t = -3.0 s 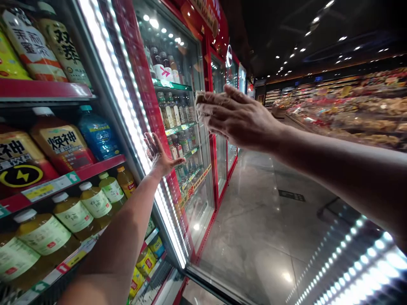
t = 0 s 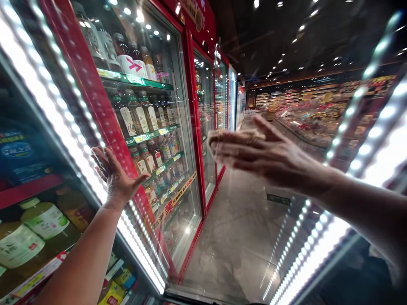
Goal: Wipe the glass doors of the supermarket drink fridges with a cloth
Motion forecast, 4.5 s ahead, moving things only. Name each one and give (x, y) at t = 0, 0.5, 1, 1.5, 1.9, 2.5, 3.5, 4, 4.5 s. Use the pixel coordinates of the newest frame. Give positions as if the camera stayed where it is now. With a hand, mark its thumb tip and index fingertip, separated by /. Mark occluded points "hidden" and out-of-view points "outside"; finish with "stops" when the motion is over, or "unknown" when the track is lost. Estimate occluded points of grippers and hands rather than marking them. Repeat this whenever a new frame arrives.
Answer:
beige cleaning cloth: (223, 144) (283, 128) (345, 125) (361, 122) outside (359, 68) (242, 125) (215, 137) (171, 145)
left hand: (151, 172)/(104, 146) (154, 175)/(102, 149) (155, 172)/(121, 153) (180, 182)/(134, 157) (189, 183)/(144, 153) (187, 178)/(149, 158) (189, 198)/(162, 173) (187, 199)/(163, 180) (167, 195)/(142, 176)
right hand: (243, 157)/(215, 161) (292, 146)/(281, 133) (330, 143)/(339, 116) (343, 145)/(352, 119) outside (353, 103)/(329, 79) (247, 146)/(228, 132) (220, 156)/(202, 141) (176, 164)/(159, 151)

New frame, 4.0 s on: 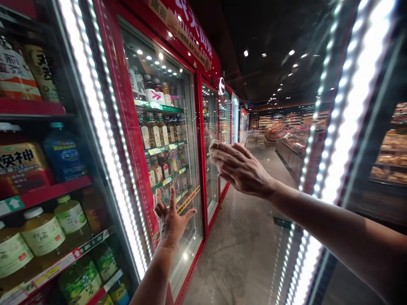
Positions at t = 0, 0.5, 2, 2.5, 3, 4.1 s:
beige cleaning cloth: (218, 153) (184, 157) (131, 183) (150, 185) (181, 183) (265, 179)
left hand: (192, 207)/(173, 187) (174, 201)/(156, 182) unknown
right hand: (221, 167)/(208, 156) (186, 172)/(175, 161) (128, 190)/(125, 189) (155, 193)/(146, 189) (188, 193)/(173, 188) (269, 194)/(257, 180)

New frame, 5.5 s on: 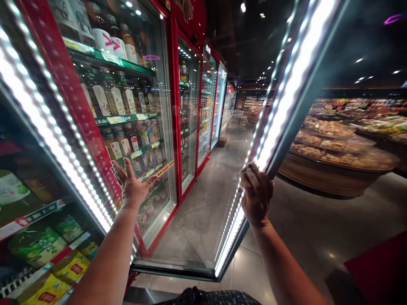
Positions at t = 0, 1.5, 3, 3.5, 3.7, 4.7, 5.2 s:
beige cleaning cloth: (251, 175) (217, 177) (165, 159) (147, 164) (156, 156) (107, 163) (92, 171)
left hand: (158, 174)/(125, 156) (157, 187)/(130, 168) (147, 193)/(137, 174) (134, 193)/(130, 176) (132, 194)/(128, 177) (135, 191)/(99, 186) unknown
right hand: (247, 182)/(242, 170) (218, 184)/(211, 174) (170, 169)/(155, 160) (153, 174)/(137, 164) (155, 168)/(143, 156) (111, 175)/(96, 168) (93, 186)/(84, 179)

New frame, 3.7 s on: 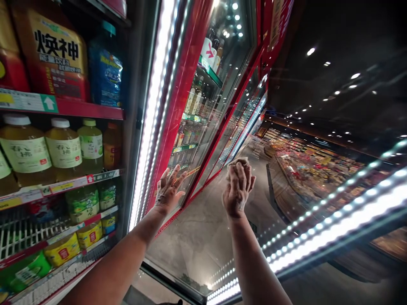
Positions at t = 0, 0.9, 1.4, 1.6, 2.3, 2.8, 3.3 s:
beige cleaning cloth: (239, 170) (183, 156) (160, 155) (153, 168) (178, 175) (207, 194) (224, 214)
left hand: (181, 190)/(185, 173) (181, 188)/(155, 170) unknown
right hand: (229, 180)/(228, 165) (181, 168)/(172, 157) (156, 170)/(151, 161) (146, 181)/(144, 172) (177, 187)/(170, 179) (208, 206)/(199, 196) (228, 227)/(219, 217)

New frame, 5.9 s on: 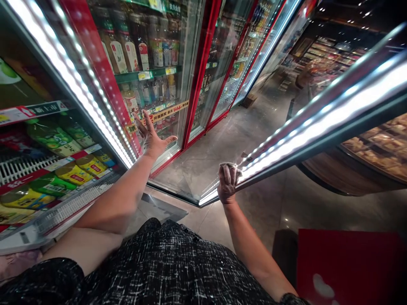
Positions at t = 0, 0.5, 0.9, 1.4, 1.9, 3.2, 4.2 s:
beige cleaning cloth: (228, 172) (220, 168) (229, 153) (208, 148) (185, 146) (141, 144) (129, 148)
right hand: (226, 176)/(222, 167) (220, 174)/(211, 164) (220, 162)/(213, 150) (201, 157)/(191, 147) (180, 157)/(170, 148) (137, 151)/(129, 146) (119, 150)/(117, 147)

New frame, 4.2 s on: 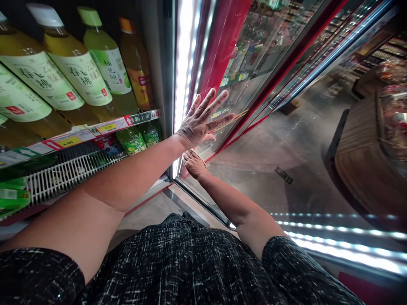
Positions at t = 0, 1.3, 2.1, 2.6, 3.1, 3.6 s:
beige cleaning cloth: (193, 158) (215, 170) (252, 176) (264, 189) (280, 202) (307, 215)
left hand: (213, 138)/(232, 111) (215, 143)/(234, 112) (233, 156)/(233, 110) (244, 154)/(231, 108) (230, 149)/(217, 107) (227, 147)/(214, 108)
right hand: (184, 160)/(181, 156) (214, 177)/(207, 170) (245, 187)/(236, 178) (259, 200)/(250, 192) (277, 212)/(266, 206) (299, 222)/(287, 213)

